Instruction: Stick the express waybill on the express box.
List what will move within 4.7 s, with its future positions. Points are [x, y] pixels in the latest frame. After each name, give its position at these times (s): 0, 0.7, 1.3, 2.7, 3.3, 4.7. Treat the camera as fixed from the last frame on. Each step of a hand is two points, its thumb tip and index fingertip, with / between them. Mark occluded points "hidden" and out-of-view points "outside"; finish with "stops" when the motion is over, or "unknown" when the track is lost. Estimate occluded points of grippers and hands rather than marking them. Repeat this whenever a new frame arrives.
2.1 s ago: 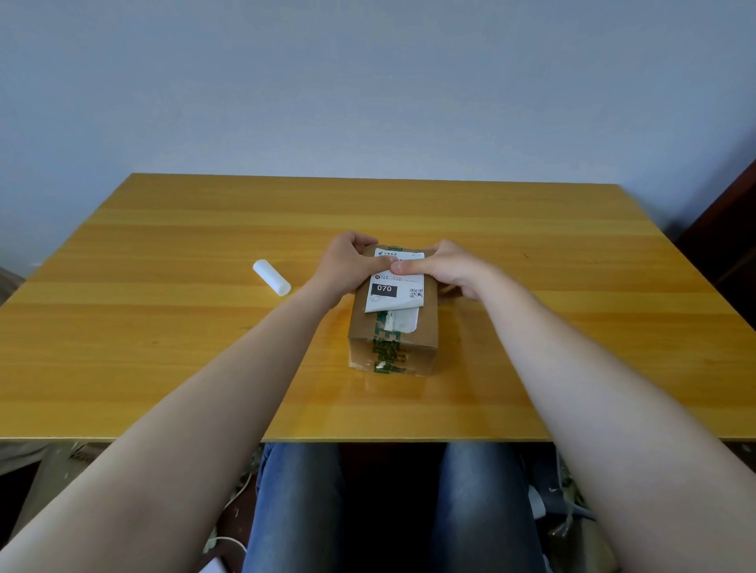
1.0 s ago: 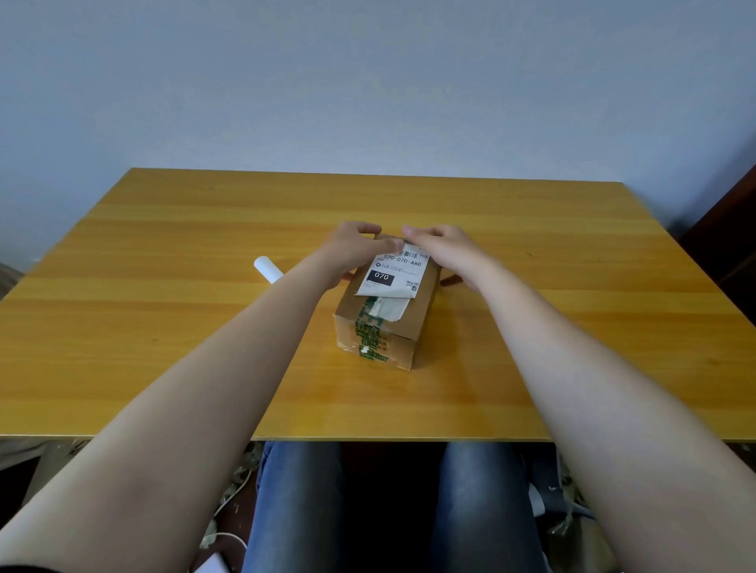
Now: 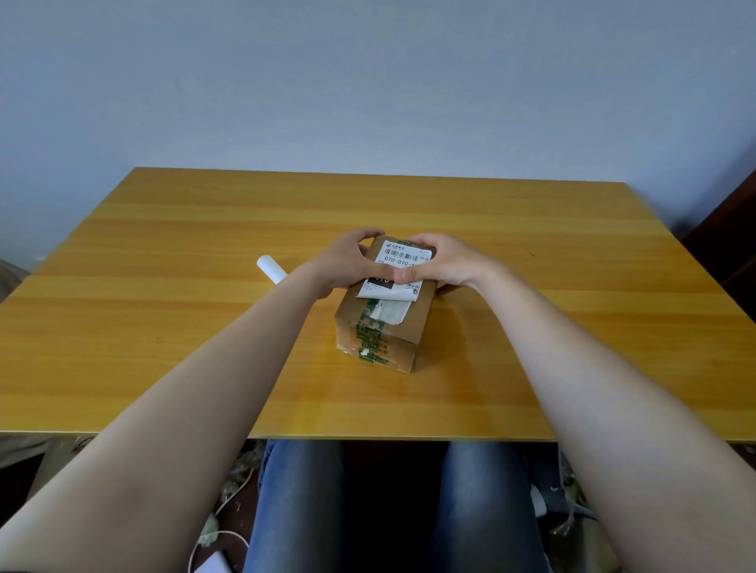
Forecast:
left hand: [401, 272]/[385, 234] [396, 252]/[384, 245] [389, 232]/[384, 255] [394, 265]/[382, 273] [396, 246]/[369, 265] [399, 259]/[380, 267]
right hand: [392, 276]/[399, 244] [388, 263]/[411, 259] [386, 249]/[412, 262] [384, 272]/[390, 240] [385, 257]/[393, 243] [391, 262]/[402, 227]

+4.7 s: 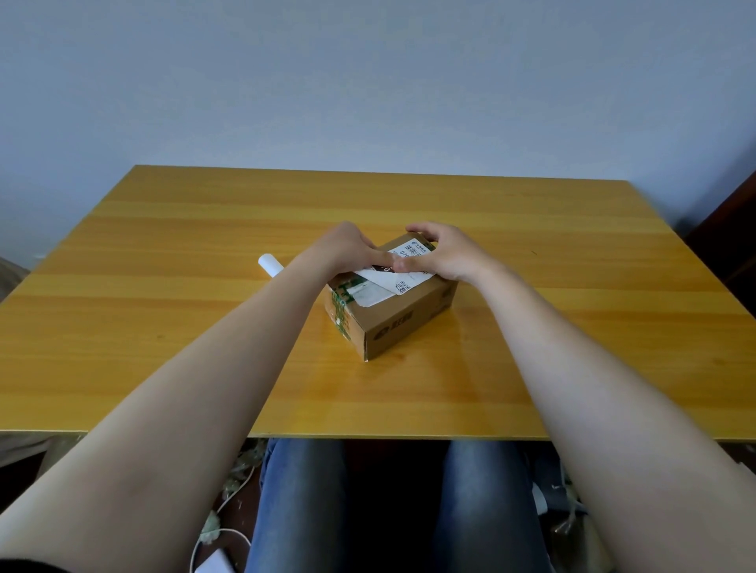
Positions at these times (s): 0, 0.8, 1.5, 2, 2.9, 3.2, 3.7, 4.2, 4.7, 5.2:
white express waybill: [398, 267] [401, 271] [403, 270] [404, 283] [397, 282] [389, 289] stops
left hand: [401, 258]/[382, 265] [395, 243]/[372, 265] [406, 270]/[369, 229] [400, 260]/[391, 251] [395, 262]/[358, 228] [396, 278]/[376, 231] [397, 276]/[377, 236] [393, 261]/[377, 240] [399, 251]/[376, 243] [395, 246]/[377, 247]
right hand: [393, 261]/[404, 226] [397, 242]/[413, 236] [401, 260]/[411, 243] [396, 271]/[426, 267] [398, 261]/[415, 264] [393, 288]/[393, 252] [386, 289]/[388, 251] [387, 270]/[397, 241] [390, 259]/[398, 241] [392, 251]/[397, 246]

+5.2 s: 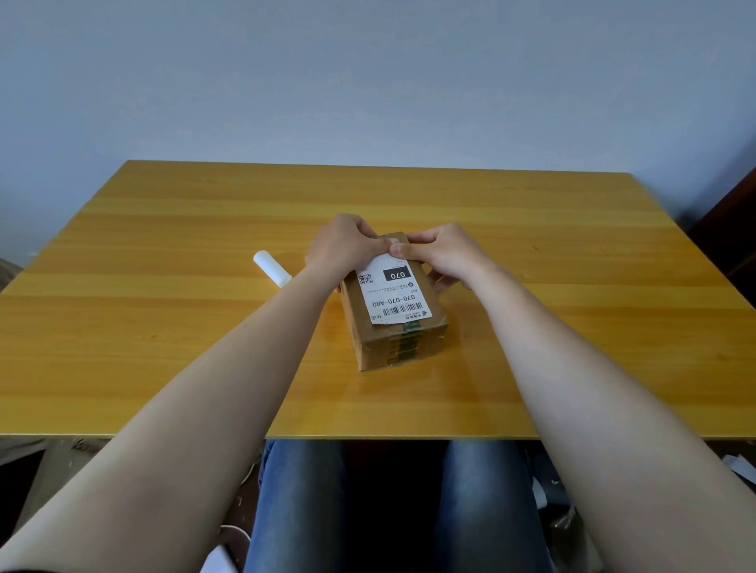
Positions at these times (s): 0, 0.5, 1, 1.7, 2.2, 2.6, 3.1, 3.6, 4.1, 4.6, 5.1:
brown cardboard box: [393, 302] [393, 295] [394, 292] [394, 291] [394, 291] [391, 290] [388, 290] [385, 291] [385, 293] [383, 296] [376, 283]
white express waybill: [392, 286] [392, 278] [393, 274] [393, 276] [392, 276] [389, 276] [389, 274] [387, 275] [387, 278] [386, 281] [378, 268]
left hand: [393, 242]/[374, 244] [391, 226]/[364, 207] [394, 263]/[357, 215] [391, 248]/[366, 228] [387, 234]/[368, 228] [385, 229]/[369, 225] [391, 250]/[364, 219] [390, 270]/[362, 220] [385, 251]/[365, 223] [383, 235]/[367, 228] [381, 236]/[372, 241]
right hand: [390, 248]/[395, 242] [398, 228]/[400, 228] [384, 274]/[408, 224] [382, 253]/[407, 231] [383, 238]/[411, 231] [387, 232]/[413, 234] [401, 224]/[407, 232] [384, 278]/[395, 230] [376, 256]/[402, 232] [379, 241]/[408, 239] [400, 232]/[428, 251]

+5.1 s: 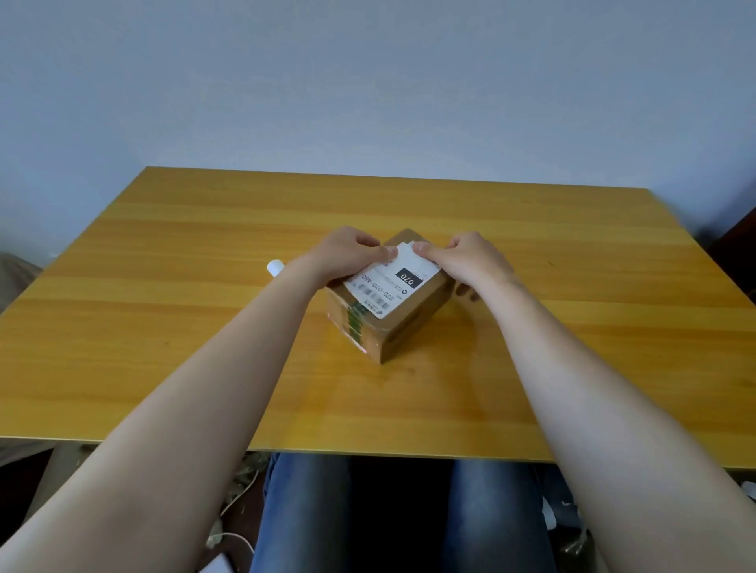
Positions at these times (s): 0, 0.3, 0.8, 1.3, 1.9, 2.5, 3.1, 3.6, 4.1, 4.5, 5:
brown cardboard box: [389, 295] [391, 295] [393, 300] [393, 300] [399, 288] [398, 294] [399, 296] [388, 290] [387, 314] stops
left hand: [395, 249]/[385, 252] [403, 272]/[386, 274] [404, 265]/[376, 282] [406, 243]/[366, 259] [399, 248]/[373, 266] [399, 267]/[371, 260] [399, 248]/[375, 261] [392, 250]/[350, 229] [386, 290]/[356, 277] [382, 280]/[356, 276] [380, 249]/[361, 265]
right hand: [414, 245]/[442, 264] [397, 259]/[416, 241] [397, 270]/[418, 238] [398, 251]/[420, 248] [419, 233]/[424, 223] [394, 266]/[420, 236] [399, 246]/[427, 244] [410, 249]/[423, 253] [380, 288]/[395, 276] [377, 281]/[392, 287] [383, 256]/[409, 282]

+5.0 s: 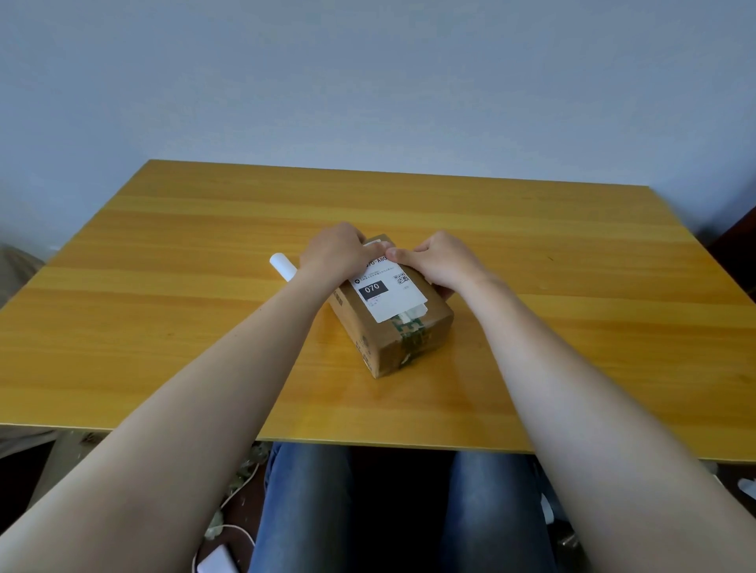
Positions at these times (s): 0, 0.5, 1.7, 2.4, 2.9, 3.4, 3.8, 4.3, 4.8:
left hand: [382, 243]/[364, 258] [396, 260]/[376, 228] [405, 236]/[373, 258] [404, 253]/[374, 228] [395, 272]/[376, 234] [390, 246]/[377, 239] [367, 232]/[377, 240] [380, 239]/[377, 226] [387, 260]/[380, 247]
right hand: [386, 250]/[411, 275] [386, 271]/[410, 233] [395, 240]/[418, 245] [392, 233]/[406, 229] [388, 261]/[405, 235] [392, 240]/[406, 239] [407, 232]/[405, 242] [398, 247]/[400, 228] [385, 270]/[397, 230]

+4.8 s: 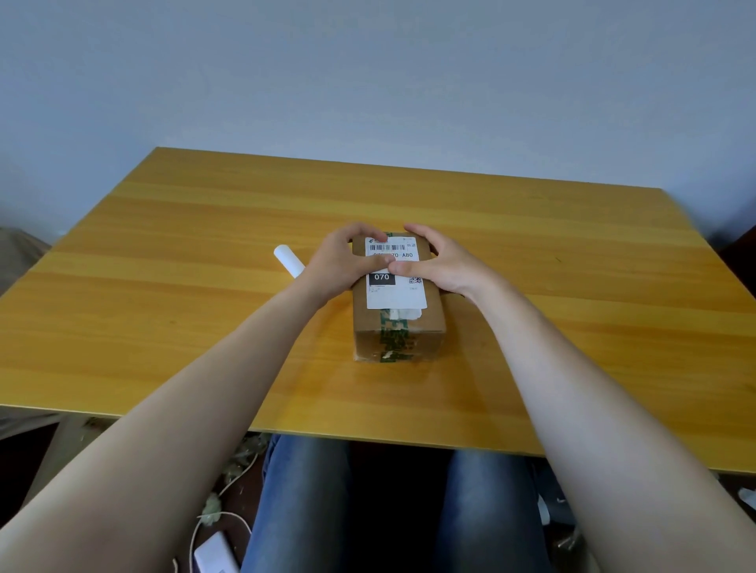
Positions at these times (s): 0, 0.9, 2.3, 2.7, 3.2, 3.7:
brown cardboard box: [397, 298] [402, 313] [399, 291] stops
white express waybill: [395, 272] [400, 288] [400, 266] stops
left hand: [391, 256]/[385, 242] [386, 308]/[389, 248] [399, 288]/[399, 249] [400, 298]/[395, 244] [389, 302]/[380, 226] [387, 304]/[375, 223]
right hand: [389, 266]/[402, 226] [410, 315]/[416, 240] [402, 288]/[399, 249] [408, 299]/[409, 236] [414, 306]/[418, 233] [421, 307]/[424, 231]

